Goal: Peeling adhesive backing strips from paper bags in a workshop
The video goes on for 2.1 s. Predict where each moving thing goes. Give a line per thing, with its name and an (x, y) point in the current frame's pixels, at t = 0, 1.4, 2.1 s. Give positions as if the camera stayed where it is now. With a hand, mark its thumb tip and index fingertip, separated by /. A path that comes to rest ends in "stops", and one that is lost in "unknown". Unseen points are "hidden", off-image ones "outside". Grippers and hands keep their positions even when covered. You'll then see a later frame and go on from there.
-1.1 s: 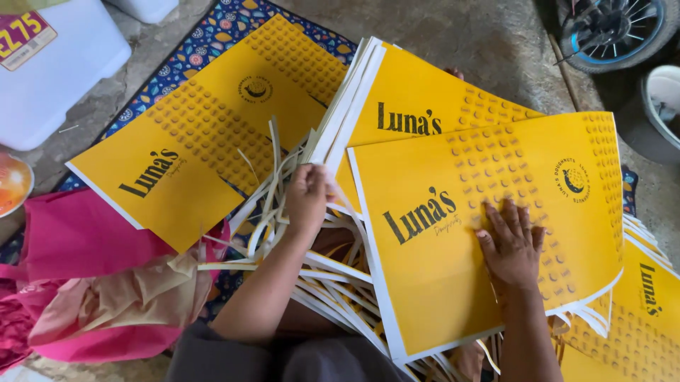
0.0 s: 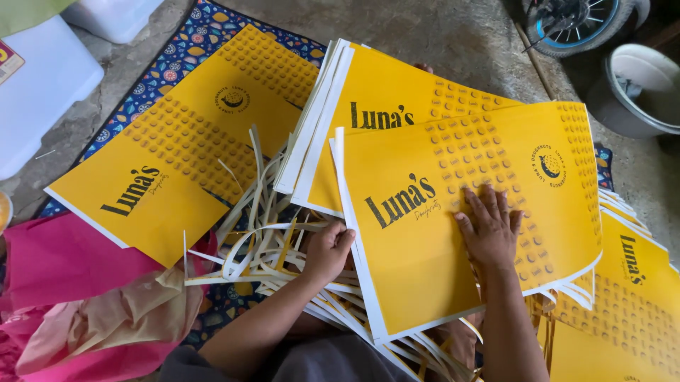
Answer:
yellow Luna's paper bag sheet: (473, 214) (479, 197) (483, 197)
white paper edge strip: (354, 236) (354, 206) (350, 209)
left hand: (351, 232)/(349, 241) (359, 255)/(346, 270) (356, 254)/(353, 264)
right hand: (456, 213)/(468, 191) (461, 193)/(478, 182) (464, 191)/(483, 176)

